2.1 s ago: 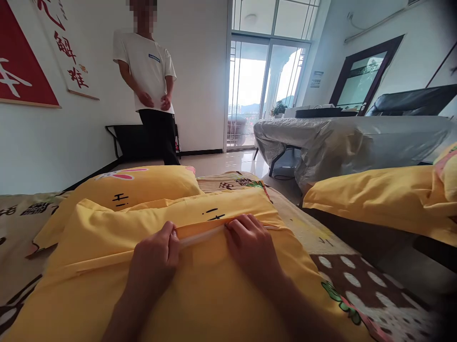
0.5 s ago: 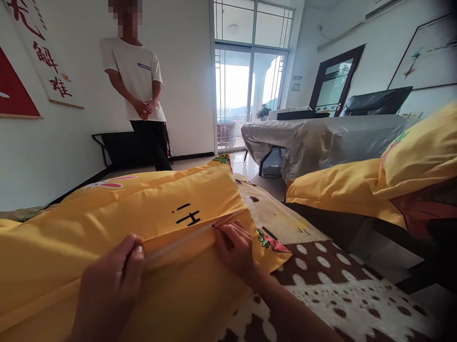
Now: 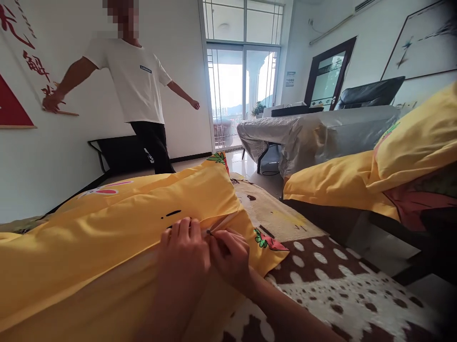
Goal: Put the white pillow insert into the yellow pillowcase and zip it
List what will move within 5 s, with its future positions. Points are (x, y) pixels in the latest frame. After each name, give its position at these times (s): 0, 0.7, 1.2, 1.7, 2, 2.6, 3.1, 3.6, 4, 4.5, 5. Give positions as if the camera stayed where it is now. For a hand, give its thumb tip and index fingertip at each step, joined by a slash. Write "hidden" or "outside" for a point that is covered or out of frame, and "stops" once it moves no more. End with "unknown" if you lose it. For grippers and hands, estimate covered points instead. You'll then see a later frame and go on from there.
yellow rabbit pillowcase with white insert: (129, 255) (136, 257) (132, 258) (134, 255) (136, 255) stops
left hand: (195, 236)/(198, 226) (199, 222)/(200, 232) (200, 221)/(198, 232) (210, 225)/(203, 240) (211, 224)/(205, 240) (211, 224)/(207, 240) (211, 224)/(205, 240) (209, 224)/(205, 239) (209, 224)/(205, 238) (210, 224)/(206, 238) (213, 226)/(207, 240)
right hand: (214, 236)/(213, 246) (209, 242)/(207, 249) (220, 229)/(222, 240) (227, 228)/(229, 239) (233, 222)/(238, 234) (241, 219)/(245, 228) (238, 216)/(241, 225) stops

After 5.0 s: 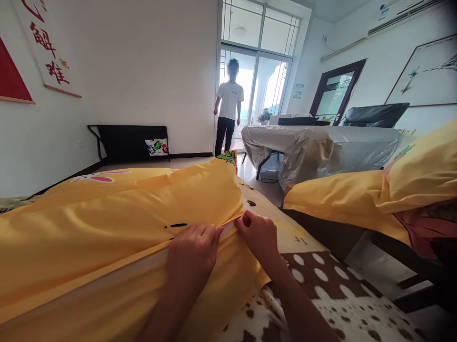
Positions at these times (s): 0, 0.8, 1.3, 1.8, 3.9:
yellow rabbit pillowcase with white insert: (132, 251) (133, 251) (134, 255) (134, 253) (159, 301)
left hand: (218, 229)/(210, 244) (216, 227)/(208, 244) (216, 228)/(209, 243) (214, 227)/(208, 243) (3, 308)/(37, 300)
right hand: (241, 219)/(244, 228) (242, 219)/(245, 224) (243, 222)/(243, 226) (241, 218)/(243, 225) (238, 246)/(221, 235)

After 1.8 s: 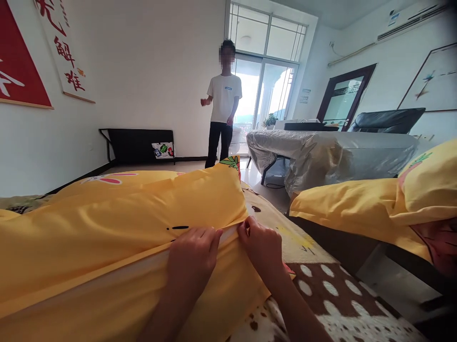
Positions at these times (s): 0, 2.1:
yellow rabbit pillowcase with white insert: (137, 254) (160, 304)
left hand: (217, 231)/(210, 247) (14, 300)/(45, 295)
right hand: (244, 223)/(246, 231) (241, 252)/(224, 240)

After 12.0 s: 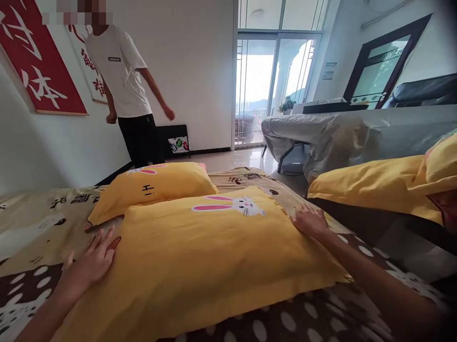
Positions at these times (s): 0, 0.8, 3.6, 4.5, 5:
yellow rabbit pillowcase with white insert: (204, 258) (203, 258) (208, 241) (215, 244) (214, 228)
left hand: (107, 243)/(111, 228) (131, 237)/(135, 222) (159, 201)/(159, 196) (194, 204)/(198, 194) (186, 186)/(187, 186)
right hand: (290, 214)/(292, 212) (281, 214)/(279, 210) (244, 194)/(244, 186) (189, 335)/(168, 323) (209, 192)/(213, 197)

